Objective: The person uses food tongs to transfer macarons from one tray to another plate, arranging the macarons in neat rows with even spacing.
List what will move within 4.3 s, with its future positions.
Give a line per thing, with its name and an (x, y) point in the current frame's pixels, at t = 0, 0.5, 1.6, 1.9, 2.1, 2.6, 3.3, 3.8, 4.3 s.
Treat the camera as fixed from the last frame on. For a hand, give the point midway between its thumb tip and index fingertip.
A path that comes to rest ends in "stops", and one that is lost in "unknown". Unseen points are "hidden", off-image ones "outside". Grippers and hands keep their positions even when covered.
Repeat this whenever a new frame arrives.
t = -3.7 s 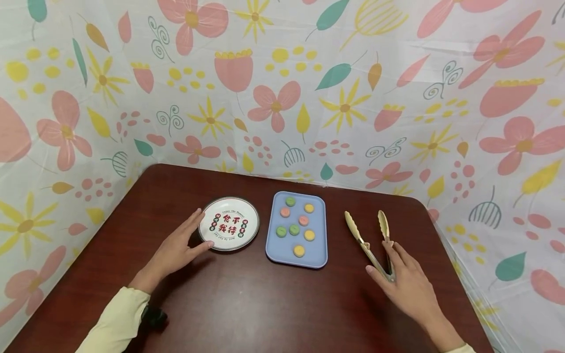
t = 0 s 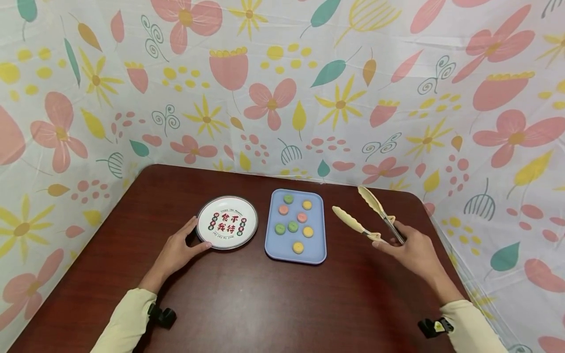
yellow-tipped metal tongs: (381, 227) (364, 235) (340, 253) (340, 253) (339, 253) (339, 253) (324, 230) (296, 211) (268, 208)
yellow macaron: (298, 247) (298, 247) (298, 247) (298, 247) (298, 247) (298, 246) (283, 222) (256, 206) (231, 206)
right hand: (392, 232) (375, 238) (352, 256) (351, 256) (351, 256) (350, 256) (335, 234) (308, 215) (281, 212)

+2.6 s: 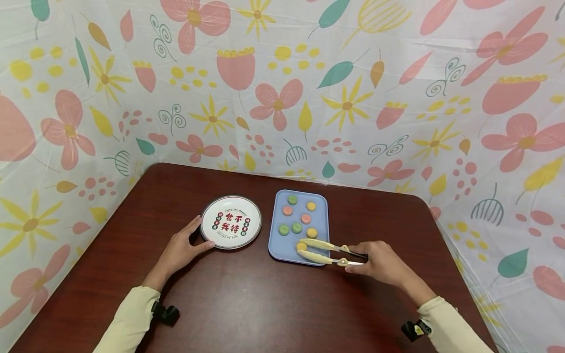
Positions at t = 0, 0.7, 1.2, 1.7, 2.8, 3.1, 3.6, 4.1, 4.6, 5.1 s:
yellow-tipped metal tongs: (343, 255) (329, 232) (300, 212) (272, 209) (255, 209) (255, 209) (258, 206) (287, 203) (328, 212) (350, 230)
yellow macaron: (302, 247) (287, 223) (261, 206) (236, 205) (222, 206) stops
right hand: (354, 258) (339, 236) (312, 216) (285, 212) (267, 212) (266, 212) (270, 208) (298, 205) (339, 216) (361, 234)

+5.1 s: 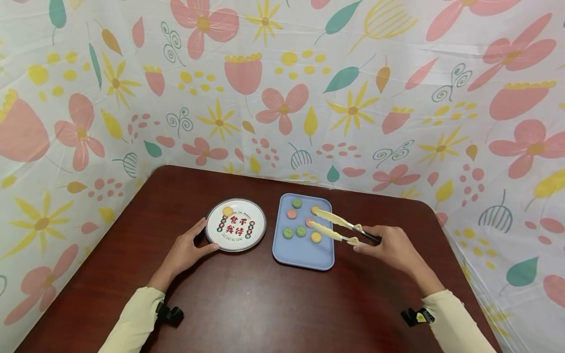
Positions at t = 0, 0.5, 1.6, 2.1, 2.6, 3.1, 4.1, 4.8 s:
yellow-tipped metal tongs: (355, 234) (355, 244) (354, 248) (354, 248) (356, 239) (342, 221) (291, 211) (275, 212)
yellow macaron: (316, 237) (316, 237) (316, 236) (316, 236) (317, 224) (301, 210) (254, 206) (242, 209)
right hand: (366, 238) (367, 248) (366, 252) (366, 253) (368, 244) (353, 226) (301, 215) (288, 215)

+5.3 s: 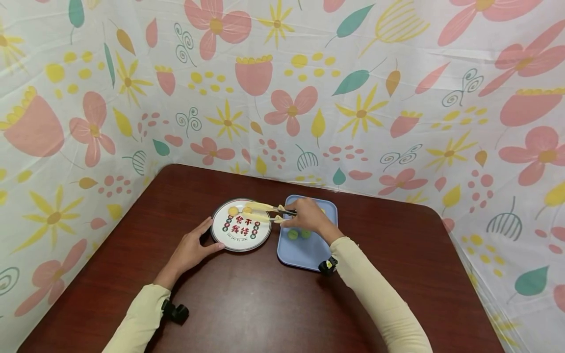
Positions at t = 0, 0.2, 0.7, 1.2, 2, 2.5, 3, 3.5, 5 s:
yellow-tipped metal tongs: (279, 214) (279, 213) (292, 209) (320, 217) (344, 239) (345, 245) (344, 247) (344, 247) (329, 224)
green macaron: (305, 234) (305, 234) (305, 234) (305, 234) (305, 234) (305, 234) (305, 234) (307, 232) (289, 211)
right hand: (291, 217) (291, 217) (302, 212) (332, 221) (356, 242) (358, 249) (357, 251) (356, 251) (341, 228)

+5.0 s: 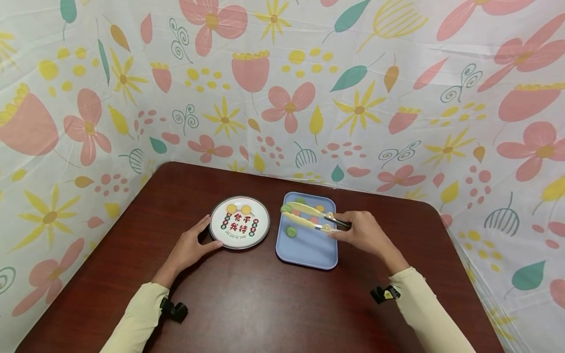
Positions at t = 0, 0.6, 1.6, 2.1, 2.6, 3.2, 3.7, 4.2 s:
yellow-tipped metal tongs: (328, 222) (294, 214) (261, 218) (260, 219) (266, 215) (300, 210) (328, 220) (336, 234)
green macaron: (287, 209) (252, 206) (227, 214) (226, 216) stops
right hand: (339, 225) (304, 220) (274, 220) (273, 221) (278, 218) (310, 215) (339, 225) (347, 238)

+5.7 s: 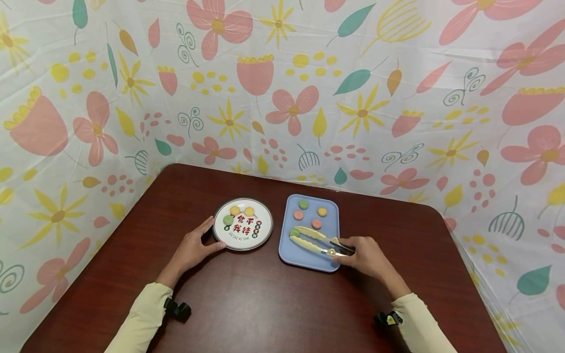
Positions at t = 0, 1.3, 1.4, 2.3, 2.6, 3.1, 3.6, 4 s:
yellow-tipped metal tongs: (333, 246) (321, 227) (317, 224) (282, 221) (278, 222) (276, 223) (283, 219) (302, 214)
green macaron: (295, 233) (283, 214) (277, 213) (246, 216) (243, 217) stops
right hand: (344, 249) (333, 230) (327, 229) (293, 225) (290, 226) (288, 227) (295, 222) (313, 219)

